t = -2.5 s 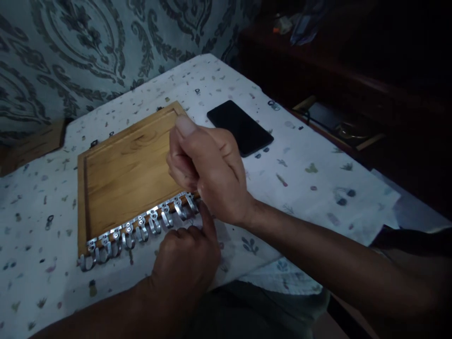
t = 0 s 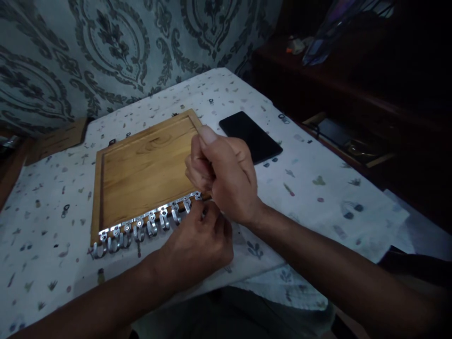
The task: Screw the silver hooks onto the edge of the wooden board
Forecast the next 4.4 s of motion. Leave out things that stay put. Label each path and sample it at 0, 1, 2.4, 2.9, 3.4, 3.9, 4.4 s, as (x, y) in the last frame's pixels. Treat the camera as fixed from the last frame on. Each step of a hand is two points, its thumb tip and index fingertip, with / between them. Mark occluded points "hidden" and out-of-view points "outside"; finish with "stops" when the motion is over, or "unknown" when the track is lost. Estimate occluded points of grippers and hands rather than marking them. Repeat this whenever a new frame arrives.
left hand: (217, 222)/(217, 219) (193, 194)/(195, 201) (197, 191)/(202, 199) (199, 191)/(210, 196) (197, 193)/(201, 198) (198, 197)/(202, 199) (149, 188)/(149, 190)
right hand: (205, 114)/(214, 179) (198, 119)/(218, 176) (197, 124)/(228, 172) (198, 119)/(228, 172) (202, 111)/(225, 174) (203, 111)/(217, 176) (185, 128)/(214, 179)

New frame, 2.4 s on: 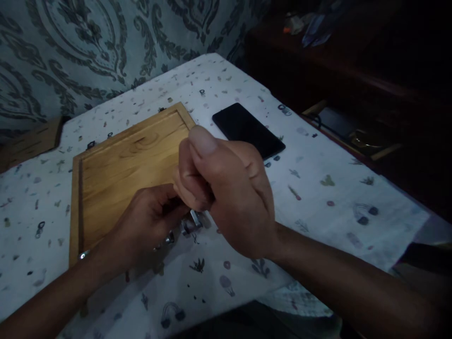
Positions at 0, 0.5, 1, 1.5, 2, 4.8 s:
yellow and black screwdriver: hidden hidden hidden hidden (195, 181) (174, 188)
left hand: (189, 205)/(196, 213) (191, 203)/(204, 208) (189, 205)/(195, 210) (190, 213)/(195, 214) (131, 203)/(133, 203) (136, 187)/(134, 184)

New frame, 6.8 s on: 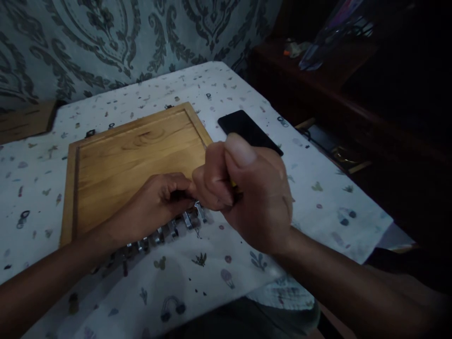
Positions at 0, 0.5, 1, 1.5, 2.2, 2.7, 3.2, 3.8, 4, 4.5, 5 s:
yellow and black screwdriver: (235, 186) (235, 185) (233, 209) (232, 207) (230, 204) (227, 196) (221, 191) (236, 175) (250, 161) (211, 172) (195, 174)
left hand: (195, 200)/(199, 208) (184, 211)/(194, 208) unknown

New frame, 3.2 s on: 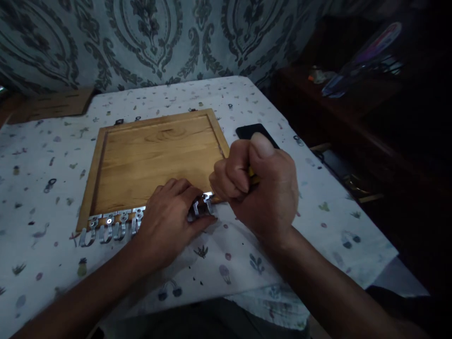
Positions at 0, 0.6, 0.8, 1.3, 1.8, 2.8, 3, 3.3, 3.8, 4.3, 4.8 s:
yellow and black screwdriver: (252, 174) (265, 166) (279, 155) (247, 158) (235, 157) (222, 168) (227, 168) (241, 175) (246, 181) (251, 177) (240, 173)
right hand: (251, 124)/(248, 199) (253, 121)/(270, 186) (263, 103)/(286, 175) unknown

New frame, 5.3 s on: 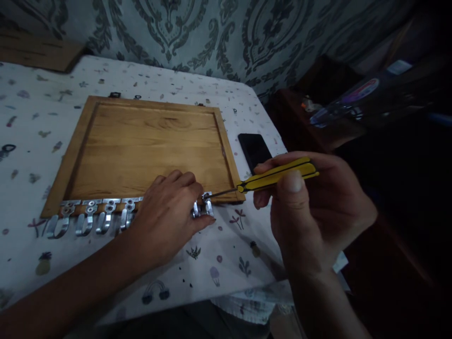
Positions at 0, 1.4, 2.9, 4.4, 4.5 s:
yellow and black screwdriver: (268, 178) (263, 181) (254, 181) (253, 184) (257, 182)
right hand: (281, 169)/(275, 161) (268, 177)/(278, 166) (267, 181)/(261, 158) (245, 183)/(252, 176) (253, 179)/(258, 174)

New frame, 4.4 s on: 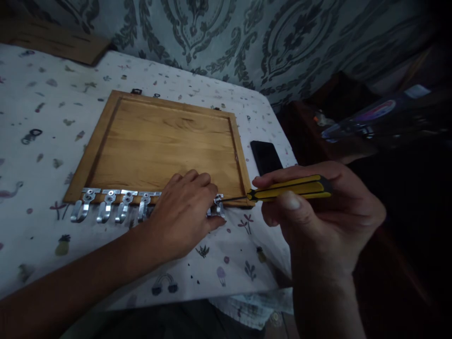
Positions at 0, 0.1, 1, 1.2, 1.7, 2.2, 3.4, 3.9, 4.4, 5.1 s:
yellow and black screwdriver: (281, 190) (285, 189) (284, 181) (283, 181) (280, 185) (278, 187) (278, 186) (284, 188) (284, 187) (280, 187)
right hand: (274, 189)/(280, 183) (282, 186)/(287, 181) (282, 178)/(286, 172) (290, 179)/(287, 155) (267, 188)/(277, 172) (270, 189)/(276, 172) (265, 186)/(272, 175) (273, 188)/(276, 178) (274, 187)/(273, 178) (278, 191)/(269, 171)

